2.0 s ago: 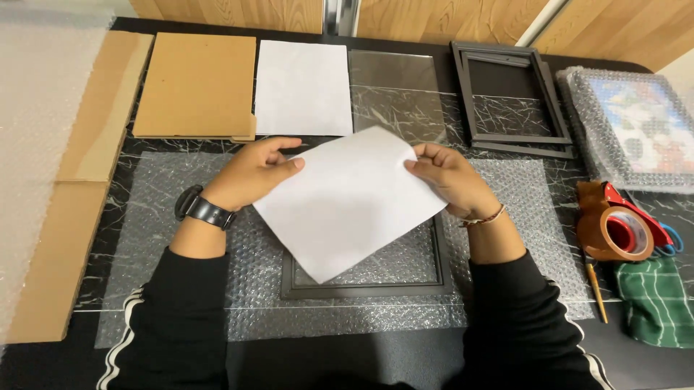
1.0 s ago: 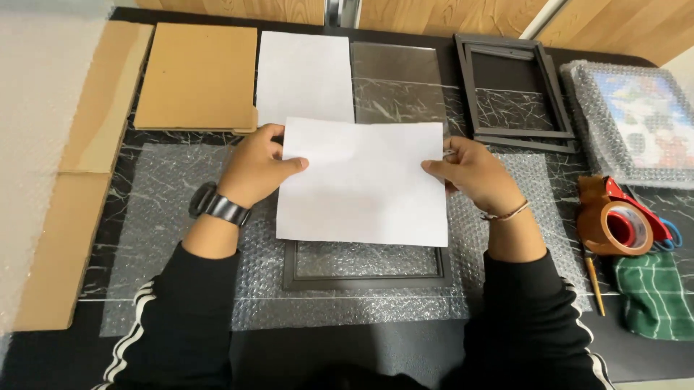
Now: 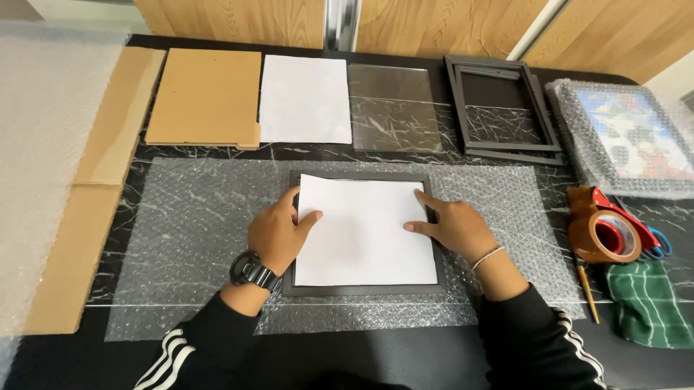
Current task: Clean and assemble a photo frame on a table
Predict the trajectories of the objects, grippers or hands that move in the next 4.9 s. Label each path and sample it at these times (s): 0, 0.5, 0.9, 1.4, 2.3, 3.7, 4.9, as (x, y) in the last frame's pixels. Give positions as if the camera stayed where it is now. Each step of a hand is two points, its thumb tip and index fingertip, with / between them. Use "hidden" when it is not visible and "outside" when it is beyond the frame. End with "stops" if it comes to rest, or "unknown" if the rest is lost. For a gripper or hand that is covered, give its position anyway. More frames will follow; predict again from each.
left hand: (317, 217)/(297, 190) (303, 222)/(301, 184) (298, 223)/(301, 195) (300, 224)/(303, 197) (311, 207)/(302, 178) (329, 107)/(320, 107) (208, 30)/(213, 27)
right hand: (407, 227)/(419, 195) (407, 228)/(419, 192) (387, 250)/(391, 203) (390, 246)/(394, 203) (396, 227)/(395, 200) (204, 305)/(208, 264) unknown

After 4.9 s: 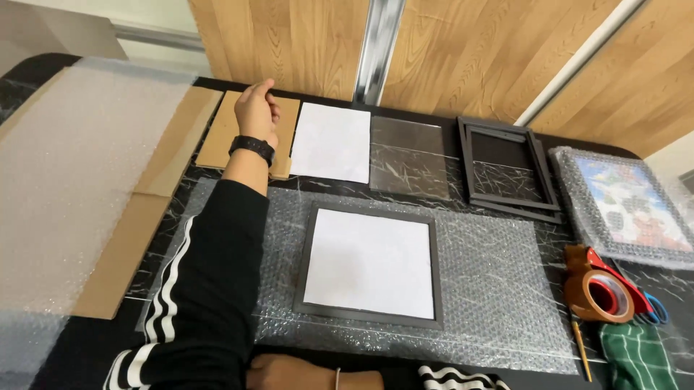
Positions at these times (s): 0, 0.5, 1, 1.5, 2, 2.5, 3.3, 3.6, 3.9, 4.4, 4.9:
brown backing board with stand: (247, 134) (247, 131) (250, 133) (251, 130) (246, 129) (252, 118) (327, 142) (332, 162) (345, 181) (357, 209) (298, 199)
left hand: (268, 87)/(272, 85) (266, 147)/(240, 140) (252, 160)/(203, 152) (250, 157)/(195, 142) (202, 136)/(202, 134) (202, 141)/(202, 139) (261, 165)/(264, 157) (270, 187)/(274, 176) (286, 211)/(289, 199) (299, 195)/(297, 191) (247, 163)/(249, 158)

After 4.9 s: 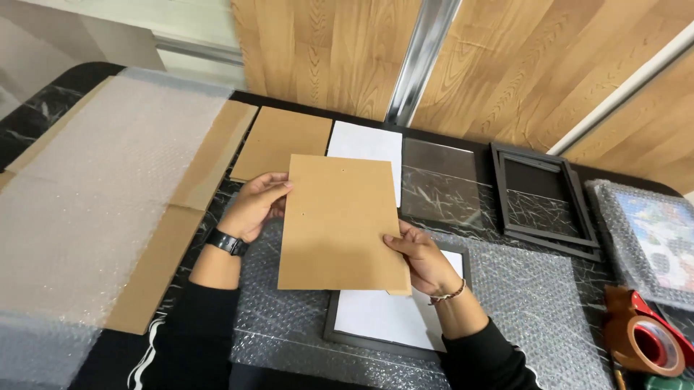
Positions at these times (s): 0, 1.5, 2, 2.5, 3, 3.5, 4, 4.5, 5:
brown backing board with stand: (343, 223) (383, 230) (409, 201) (437, 248) (424, 234) (415, 246) (411, 248) (411, 250) (411, 230)
left hand: (294, 184)/(293, 178) (320, 194)/(333, 182) (337, 199)/(328, 203) (349, 223)/(345, 221) (373, 277)/(368, 251) (358, 232)/(363, 216) (340, 225)/(340, 227) (323, 217)/(343, 218) (313, 254)/(338, 248)
right hand: (383, 238)/(375, 223) (433, 247)/(423, 224) (498, 234)/(445, 240) (555, 253)/(482, 231) (496, 228)/(483, 221) (478, 230)/(473, 226) (494, 293)/(474, 282) (489, 295)/(475, 266) (475, 269)/(462, 255)

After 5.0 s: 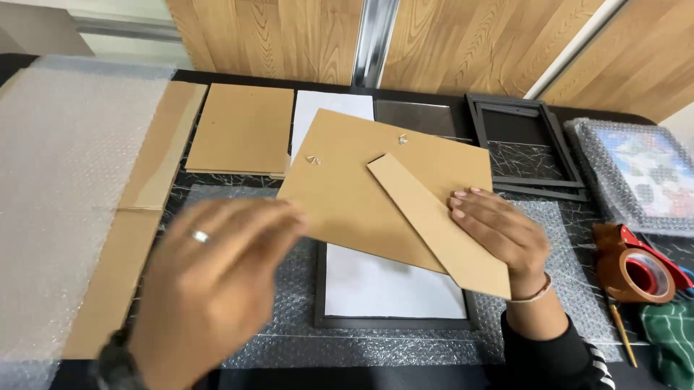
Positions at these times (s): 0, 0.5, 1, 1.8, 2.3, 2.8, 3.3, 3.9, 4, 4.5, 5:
brown backing board with stand: (393, 195) (357, 231) (379, 252) (383, 233) (384, 240) (382, 225) (367, 196) (390, 214) (388, 212) (466, 127) (485, 159)
left hand: (275, 240)/(306, 229) (417, 279)/(419, 264) (376, 182)/(379, 194) (439, 299)/(434, 292) (438, 296)/(432, 290) (294, 185)/(275, 156) (296, 214)/(299, 200) (320, 209)/(302, 162) (307, 196)/(309, 165) (334, 254)/(310, 249) (321, 253)/(311, 252)
right hand: (469, 229)/(453, 215) (429, 253)/(423, 238) (432, 259)/(421, 251) (457, 253)/(446, 236) (463, 259)/(449, 244) (466, 258)/(449, 253) (488, 231)/(474, 191) (475, 253)/(481, 203) (482, 242)/(484, 188) (540, 206)/(533, 188) (522, 226)/(519, 210)

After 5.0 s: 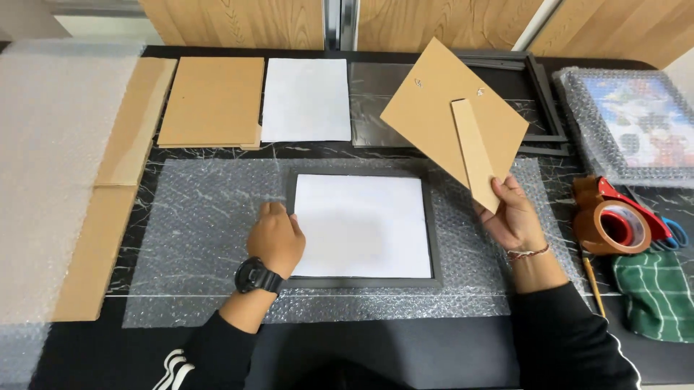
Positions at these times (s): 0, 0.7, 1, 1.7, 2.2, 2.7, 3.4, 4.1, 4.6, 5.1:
brown backing board with stand: (455, 115) (451, 118) (422, 136) (331, 197) (333, 286) (347, 239) (348, 230) (355, 234) (358, 229) (360, 231)
left hand: (292, 219)/(284, 219) (294, 225)/(285, 221) (306, 218)/(293, 206) (251, 186)/(266, 164) (278, 221)/(287, 217) (290, 232)/(276, 213) (290, 225)/(279, 204) (297, 230)/(285, 207) (303, 224)/(290, 201) (304, 229)/(292, 208)
right hand: (493, 181)/(491, 166) (476, 193)/(476, 174) (435, 216)/(435, 196) (483, 158)/(424, 154) (412, 247)/(395, 247) (408, 232)/(402, 231) (417, 228)/(427, 207) (444, 215)/(441, 201) (428, 222)/(428, 203) (417, 235)/(425, 204)

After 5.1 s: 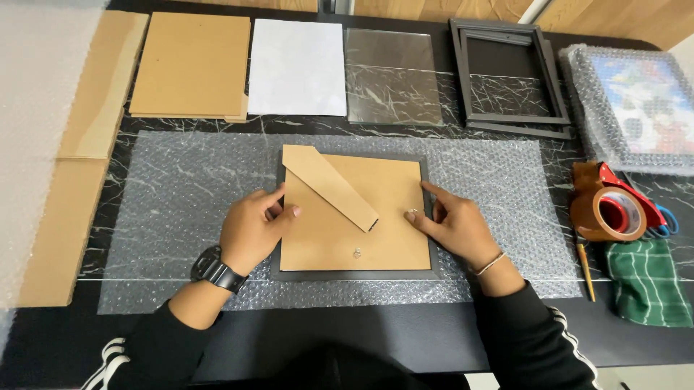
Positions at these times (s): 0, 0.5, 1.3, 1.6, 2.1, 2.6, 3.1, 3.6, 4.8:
craft knife with orange handle: (586, 270) (586, 270) (586, 270) (586, 270) (579, 261) (585, 253) (465, 192) (460, 209) (454, 210)
left hand: (296, 210)/(282, 186) (298, 216)/(286, 191) (297, 219)/(292, 197) stops
right hand: (414, 219)/(424, 186) (407, 223)/(421, 187) (454, 215)/(468, 190) (596, 251)/(604, 265) (587, 256)/(594, 262) (580, 246)/(583, 250) (460, 197)/(453, 196) (451, 214)/(443, 211) (446, 219)/(447, 223)

